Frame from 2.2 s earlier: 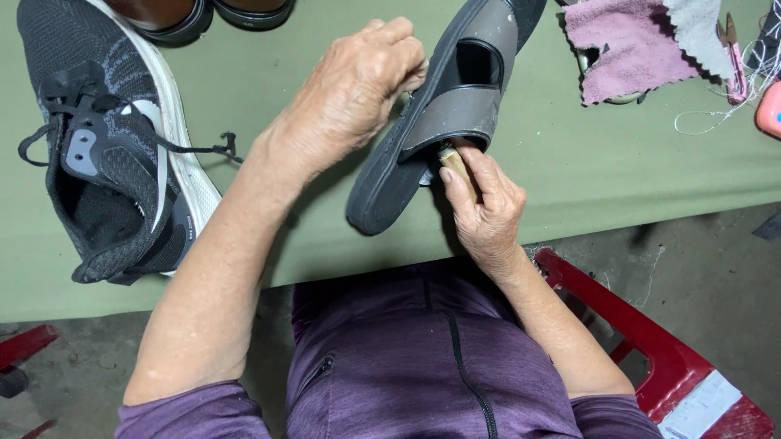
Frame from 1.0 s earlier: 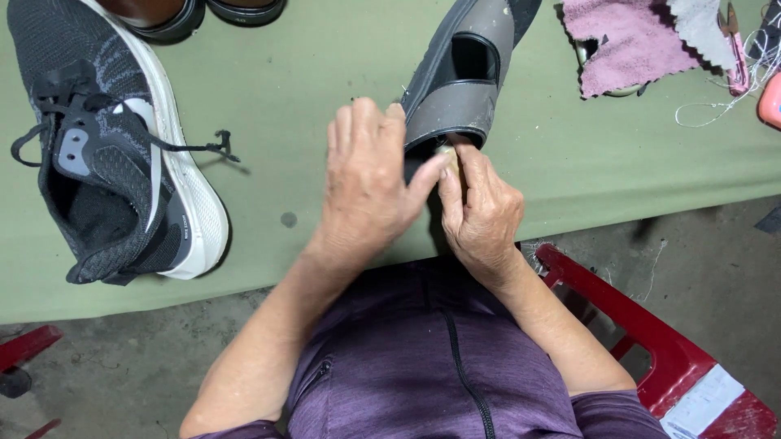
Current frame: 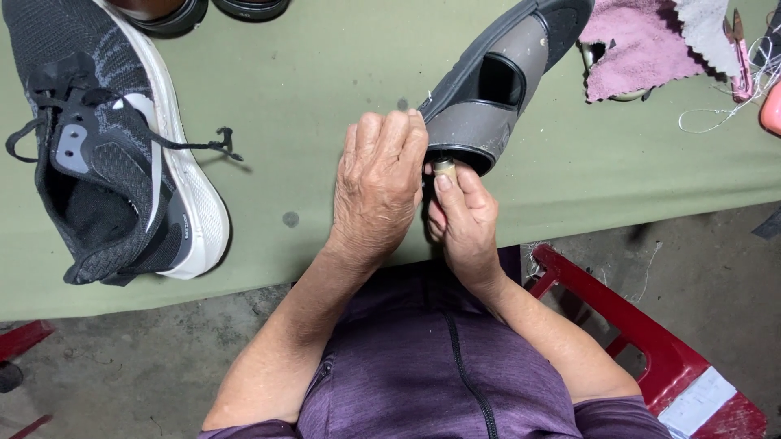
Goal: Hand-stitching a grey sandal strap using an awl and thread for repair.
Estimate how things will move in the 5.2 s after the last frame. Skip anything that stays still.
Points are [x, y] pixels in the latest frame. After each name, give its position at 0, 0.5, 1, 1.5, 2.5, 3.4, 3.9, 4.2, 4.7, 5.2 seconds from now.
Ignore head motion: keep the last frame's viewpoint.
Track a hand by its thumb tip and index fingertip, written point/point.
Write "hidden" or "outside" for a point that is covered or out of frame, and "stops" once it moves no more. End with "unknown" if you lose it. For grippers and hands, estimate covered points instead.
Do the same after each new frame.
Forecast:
grey slide sandal: [478, 110] [483, 112] [482, 119] [489, 123] [491, 121] [497, 123] [491, 124] [489, 122] [480, 108] [476, 116]
wooden-handled awl: [445, 171] [449, 184] [451, 184] [459, 192] [458, 189] [452, 183] [454, 184] [455, 186] [454, 174] [450, 186]
left hand: [410, 132]/[416, 113] [414, 136]/[417, 115] [424, 137]/[425, 126] [429, 156]/[432, 139] [430, 158]/[437, 120] [420, 142]/[437, 128] [420, 143]/[432, 137] [422, 144]/[435, 132] [426, 134]/[430, 117] [425, 151]/[418, 126]
right hand: [443, 174]/[428, 179] [460, 175]/[429, 183] [455, 182]/[427, 215] [441, 191]/[442, 214] [453, 187]/[444, 204] [449, 180]/[445, 226] [449, 182]/[444, 230] [450, 191]/[442, 195] [451, 179]/[445, 185] [443, 188]/[442, 193]

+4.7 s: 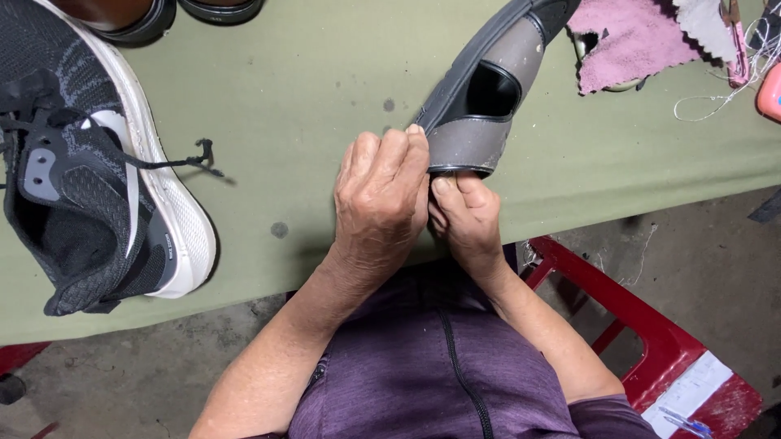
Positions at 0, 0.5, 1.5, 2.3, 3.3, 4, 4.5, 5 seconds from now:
left hand: [415, 148]/[418, 130] [414, 166]/[407, 139] [405, 162]/[409, 124] [399, 153]/[396, 124] [407, 156]/[403, 124] [412, 160]/[409, 128] [410, 148]/[414, 134] [412, 152]/[422, 147]
right hand: [444, 185]/[437, 191] [436, 194]/[435, 198] [433, 180]/[433, 191] [434, 174]/[437, 214] [436, 191]/[450, 168] [444, 192]/[443, 172] [451, 193]/[440, 196] [445, 196]/[436, 194]

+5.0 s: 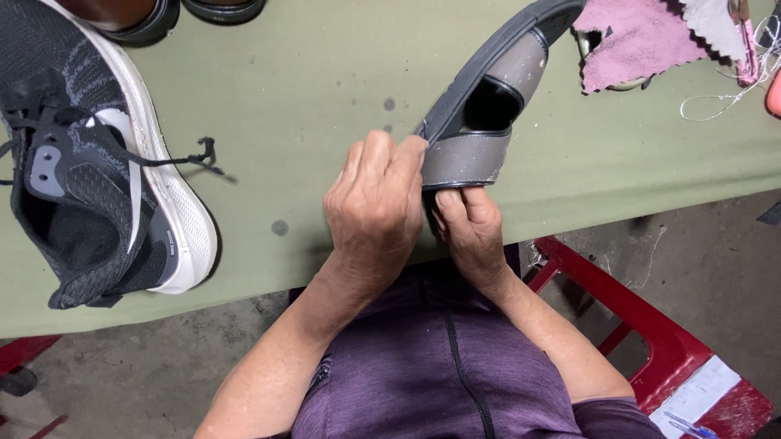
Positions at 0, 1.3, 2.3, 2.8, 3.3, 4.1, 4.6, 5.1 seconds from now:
grey slide sandal: [470, 127] [483, 147] [483, 153] [487, 154] [486, 153] [480, 142] [460, 124] [458, 126]
wooden-handled awl: hidden [461, 206] [456, 210] [456, 215] [460, 216] [455, 208] [448, 185] [449, 183]
left hand: [408, 149]/[419, 144] [423, 166]/[430, 171] [419, 176]/[425, 188] [407, 180]/[419, 187] [405, 178]/[420, 187] [410, 172]/[423, 178] [390, 167]/[408, 165] [419, 189]/[419, 170]
right hand: [445, 193]/[436, 191] [455, 211]/[455, 192] [451, 213]/[455, 205] [460, 216]/[449, 214] [457, 218]/[463, 234] [448, 210]/[448, 198] [443, 189]/[431, 183] [447, 186]/[442, 176]

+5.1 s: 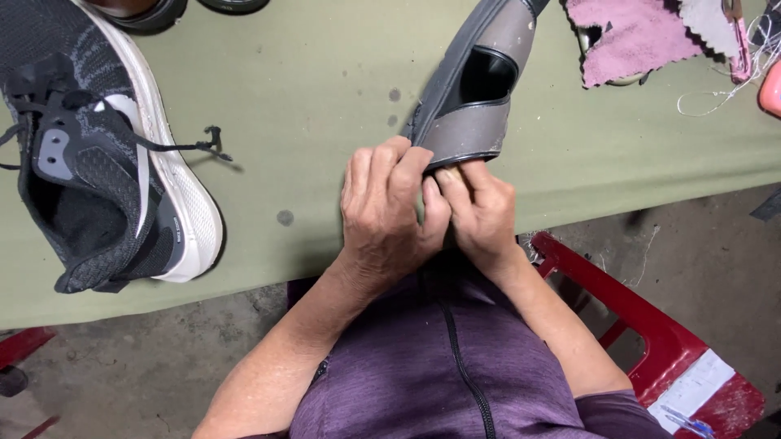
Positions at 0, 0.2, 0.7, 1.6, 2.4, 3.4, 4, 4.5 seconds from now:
grey slide sandal: [464, 110] [463, 109] [459, 113] [474, 113] [482, 118] [487, 127] [494, 135] [487, 135]
wooden-handled awl: [450, 173] [461, 175] [459, 181] [457, 182] [453, 184] [454, 192] [465, 203] [463, 198]
left hand: [424, 173]/[424, 153] [420, 149]/[395, 125] [388, 110]/[396, 120] [438, 163]/[445, 153] [419, 155]/[435, 133] [429, 152]/[430, 150] [432, 156]/[430, 165] [421, 155]/[422, 167]
right hand: [449, 175]/[444, 167] [453, 179]/[450, 165] [456, 182]/[454, 170] [450, 183]/[451, 165] [450, 187]/[453, 173] [450, 196]/[455, 182] [461, 205]/[462, 191] [459, 203]/[461, 183]

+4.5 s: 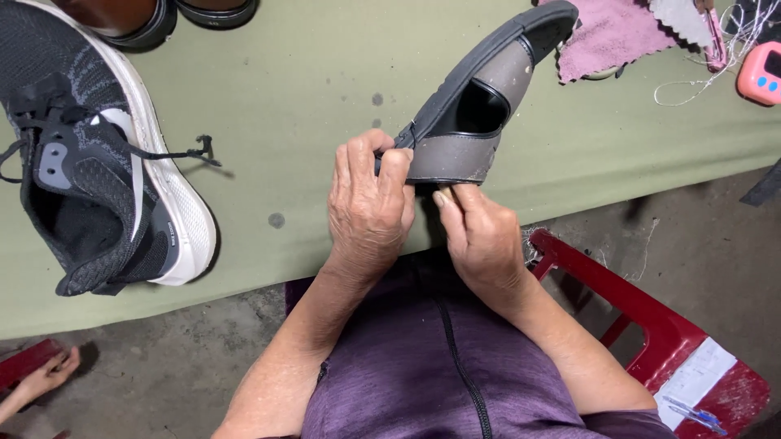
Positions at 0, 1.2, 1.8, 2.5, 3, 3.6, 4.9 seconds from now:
grey slide sandal: [459, 128] [458, 123] [455, 122] [448, 115] [444, 117] [399, 84] [393, 75]
wooden-handled awl: [445, 193] [444, 188] [443, 185] [443, 181] [440, 182] [432, 189] [499, 103]
left hand: [397, 151]/[399, 162] [391, 163]/[402, 166] [386, 163]/[398, 161] [384, 159]/[393, 139] [379, 162]/[383, 121] [360, 144]/[353, 124] [378, 126]/[348, 100]
right hand: [441, 197]/[443, 178] [438, 195]/[441, 174] [442, 191]/[433, 167] [441, 185]/[426, 155] [438, 192]/[432, 157] [438, 200]/[439, 169] [402, 116]/[401, 101]

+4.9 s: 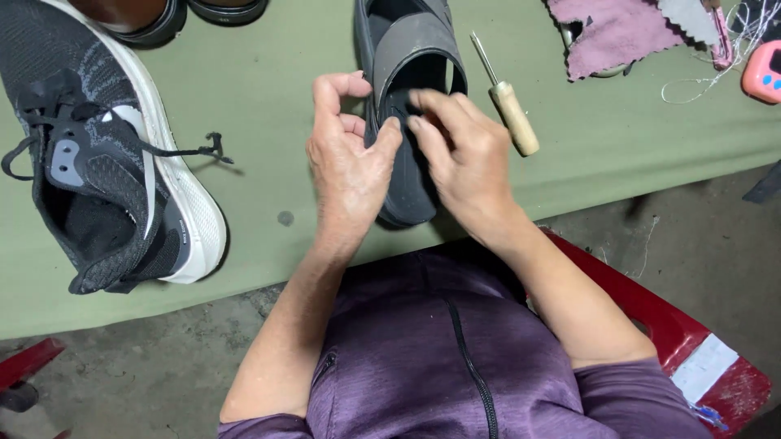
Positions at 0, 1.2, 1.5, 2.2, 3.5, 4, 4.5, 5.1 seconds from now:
grey slide sandal: [409, 76] [438, 85] [452, 88] [455, 91] [417, 79] [390, 78] [401, 72] [409, 74]
black thread: hidden hidden [403, 85] [420, 90] [367, 80] [358, 99] [351, 115] [357, 109]
left hand: [392, 126]/[363, 100] [410, 142]/[392, 54] [422, 159]/[382, 51] [413, 101]/[421, 93] [374, 116]/[374, 87] [358, 102]/[359, 87] [374, 116]/[366, 89] [384, 119]/[363, 75]
right hand: [416, 116]/[415, 101] [446, 109]/[459, 131] [444, 115]/[470, 141] [452, 118]/[455, 132] [421, 101]/[425, 103] [400, 95]/[383, 80] [396, 89]/[393, 88] [416, 96]/[421, 101]

